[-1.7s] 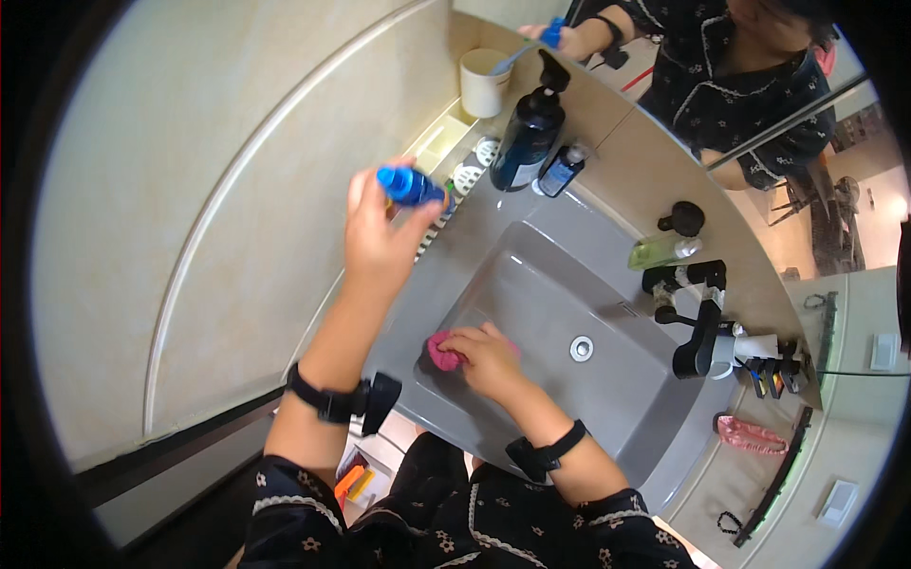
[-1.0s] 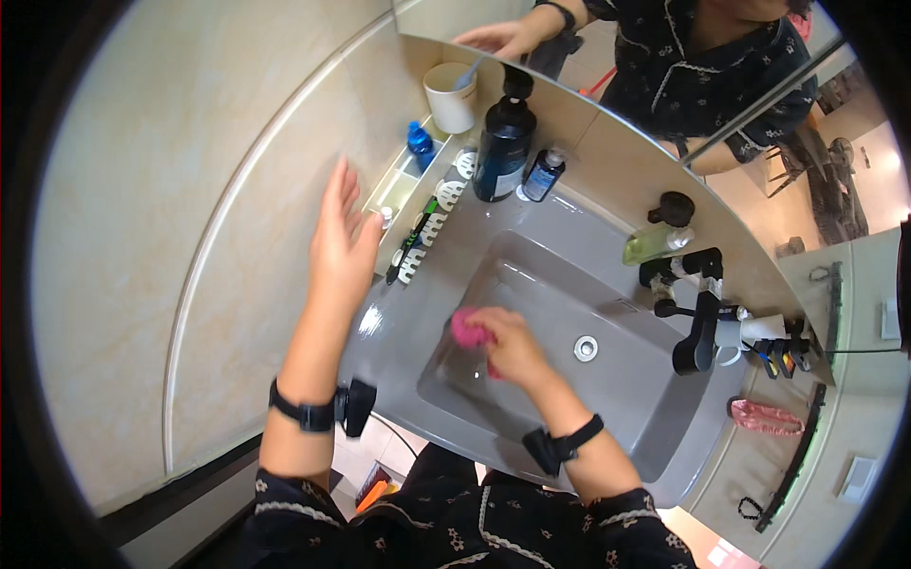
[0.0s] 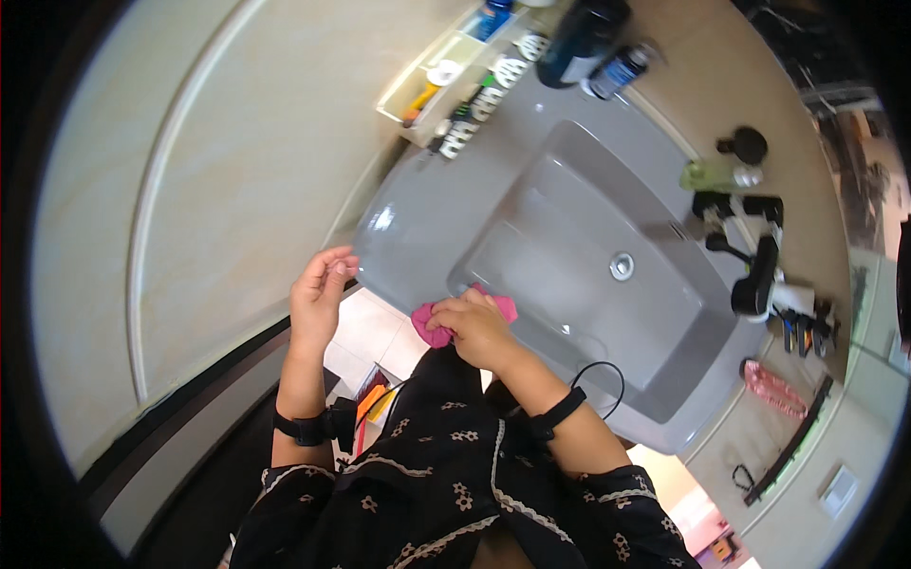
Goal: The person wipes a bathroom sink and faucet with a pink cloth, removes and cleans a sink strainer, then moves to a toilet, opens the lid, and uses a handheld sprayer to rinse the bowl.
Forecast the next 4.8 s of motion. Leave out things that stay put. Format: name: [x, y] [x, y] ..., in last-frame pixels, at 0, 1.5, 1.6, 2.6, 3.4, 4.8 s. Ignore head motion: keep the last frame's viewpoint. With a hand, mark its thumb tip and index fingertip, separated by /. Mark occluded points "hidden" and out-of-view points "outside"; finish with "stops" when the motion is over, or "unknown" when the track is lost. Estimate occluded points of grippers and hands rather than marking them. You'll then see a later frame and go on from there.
pink cloth: [444, 320] [564, 288] [562, 284] [510, 279] [523, 277] [610, 355]
left hand: [342, 265]/[349, 250] [463, 227]/[465, 190] [468, 227]/[471, 189] [470, 228]/[469, 190] [471, 222]/[466, 190] [466, 217]/[463, 184]
right hand: [459, 333]/[435, 329] [590, 315]/[596, 293] [584, 310]/[590, 289] [489, 295]/[470, 279] [506, 287]/[495, 272] [629, 378]/[646, 369]

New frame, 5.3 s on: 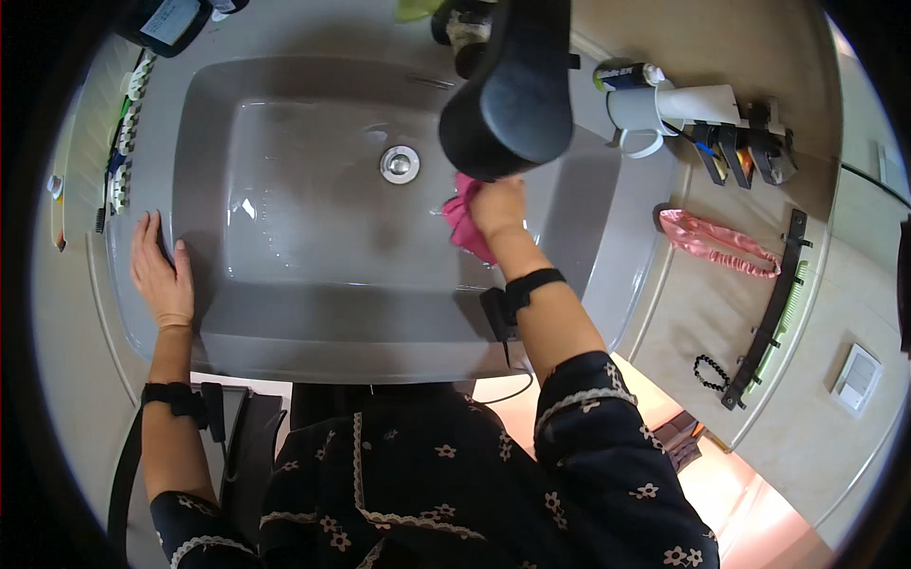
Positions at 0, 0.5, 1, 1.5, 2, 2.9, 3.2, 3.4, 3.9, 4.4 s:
pink cloth: [468, 220] [499, 269] [489, 188] [463, 178] [494, 171] [543, 163] [545, 165] [578, 161] [605, 154] [596, 149]
right hand: [484, 194]/[484, 175] [534, 244]/[537, 240] [540, 154]/[532, 146] [531, 149]/[532, 137] [508, 127]/[516, 125] [587, 155]/[576, 146] [605, 151]/[588, 141] [612, 160]/[600, 149] [596, 162]/[582, 153] [601, 148]/[581, 144]

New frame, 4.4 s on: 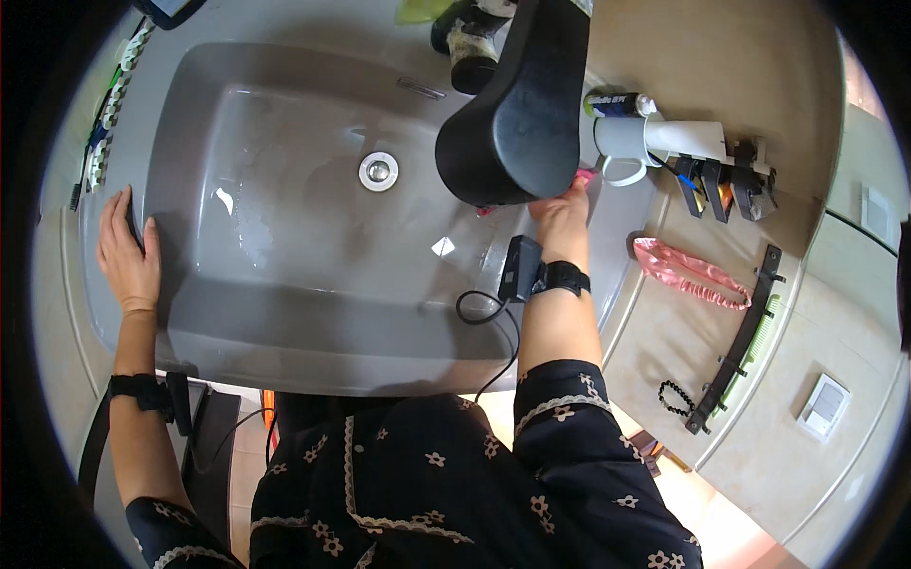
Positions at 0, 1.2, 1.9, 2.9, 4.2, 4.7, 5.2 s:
pink cloth: [581, 178] [404, 108] [453, 159] [500, 216] [438, 218] [475, 239] hidden
metal sink strainer: [377, 171] [377, 171] [377, 171] [377, 171] hidden [271, 209] [252, 212]
left hand: [142, 219]/[125, 188] [151, 222]/[132, 188] [155, 219]/[135, 184] [149, 221]/[129, 187] [380, 173]/[384, 163] [286, 217]/[280, 192] [232, 242]/[220, 218]
right hand: [586, 177]/[567, 171] [403, 90]/[402, 91] [470, 130]/[465, 126] [535, 211]/[537, 208] [450, 224]/[456, 184] [469, 252]/[492, 211] [428, 203]/[434, 157]

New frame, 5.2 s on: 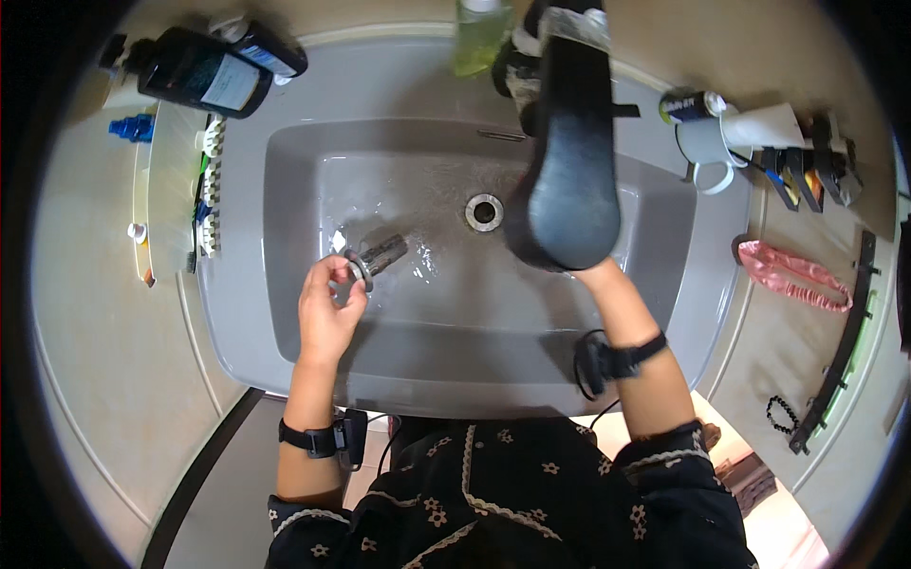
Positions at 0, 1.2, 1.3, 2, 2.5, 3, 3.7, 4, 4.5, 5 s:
pink cloth: hidden [400, 251] [419, 267] [340, 285] [454, 292] [595, 304] [572, 230] [532, 242] [506, 203] [350, 295]
metal sink strainer: [374, 260] [316, 306] [319, 289] [315, 221] [316, 217] [317, 216] [317, 215] [316, 216] [319, 207] [314, 213]
left hand: [358, 286]/[345, 266] [318, 330]/[301, 318] [310, 314]/[294, 297] [307, 243]/[299, 220] [308, 240]/[300, 217] [305, 237]/[299, 215] [308, 235]/[300, 214] [306, 238]/[297, 216] [312, 225]/[303, 204] [315, 231]/[302, 208]
right hand: [541, 235]/[540, 189] [381, 297]/[365, 299] [401, 318]/[399, 316] [349, 304]/[330, 278] [462, 311]/[453, 308] [588, 298]/[622, 269] [552, 236]/[584, 190] [532, 247]/[542, 218] [517, 208]/[536, 190] [366, 312]/[341, 309]

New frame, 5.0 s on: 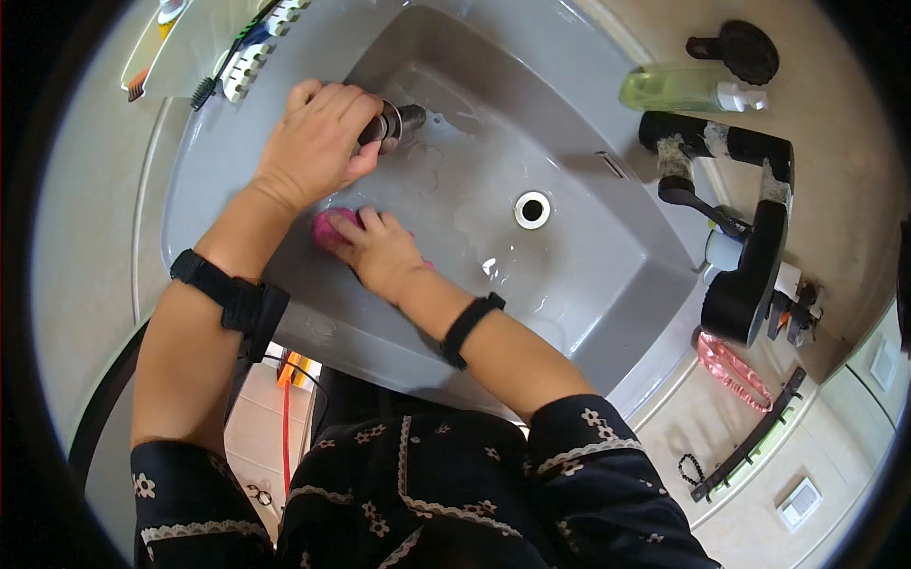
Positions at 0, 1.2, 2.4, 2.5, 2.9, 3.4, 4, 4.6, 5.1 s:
pink cloth: [337, 228] [371, 235] [477, 265] [477, 265] [477, 265] [477, 265] [477, 265] hidden hidden
metal sink strainer: [394, 124] [398, 114] [396, 148] [401, 161] [360, 263] [217, 385] [137, 418] [121, 402] [116, 368]
left hand: [367, 143]/[372, 109] [362, 144]/[364, 107] [373, 171]/[362, 141] [372, 185]/[359, 155] [339, 282]/[323, 266] [205, 406]/[203, 395] [143, 433]/[145, 431] [125, 418]/[127, 417] [113, 384]/[118, 381]
right hand: [355, 254]/[327, 241] [366, 199]/[353, 177] [518, 342]/[531, 330] [523, 347]/[536, 336] [519, 359]/[532, 329] [496, 361]/[500, 335] [160, 368]/[154, 352] [112, 228]/[118, 212] [150, 211]/[165, 191]

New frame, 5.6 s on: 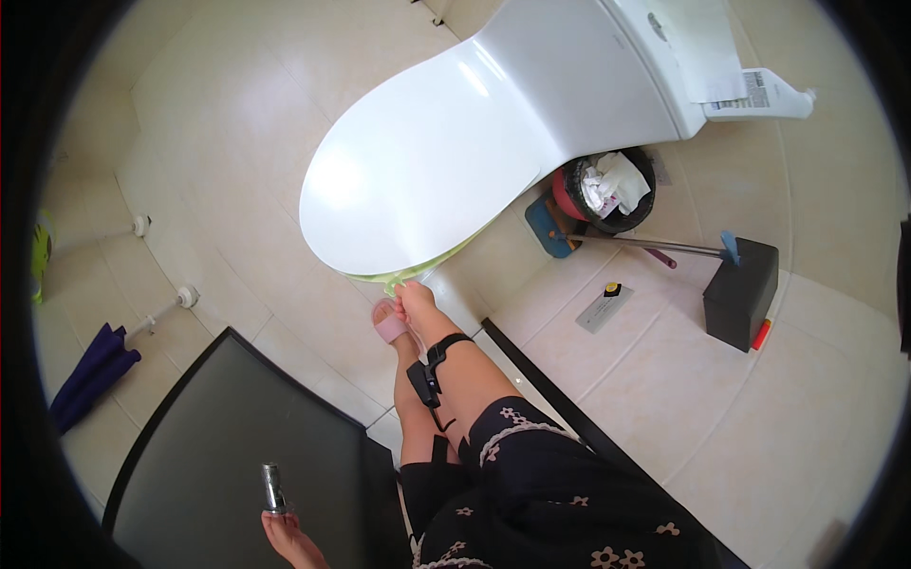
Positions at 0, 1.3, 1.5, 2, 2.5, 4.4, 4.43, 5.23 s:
metal sink strainer: [273, 491] [161, 374] [152, 333] [154, 332] [193, 352] [239, 450] [239, 448] [279, 351]
white toilet lid and seat: [413, 168] [597, 55] stops
white cover sheet: [705, 50] [690, 31] [686, 34] [675, 22] [666, 4] stops
left hand: [271, 512]/[276, 507] [157, 424]/[175, 426] [140, 390]/[156, 392] [143, 398]/[163, 396] [188, 420]/[201, 406] [248, 497]/[255, 490] [247, 497]/[254, 488] [269, 403]/[271, 401]
right hand: [393, 287]/[396, 288] [682, 115]/[674, 113] [662, 78]/[651, 76] [642, 48]/[628, 39] [627, 57]/[619, 55] [611, 63]/[608, 65] [612, 62]/[609, 65] [622, 61]/[612, 58]

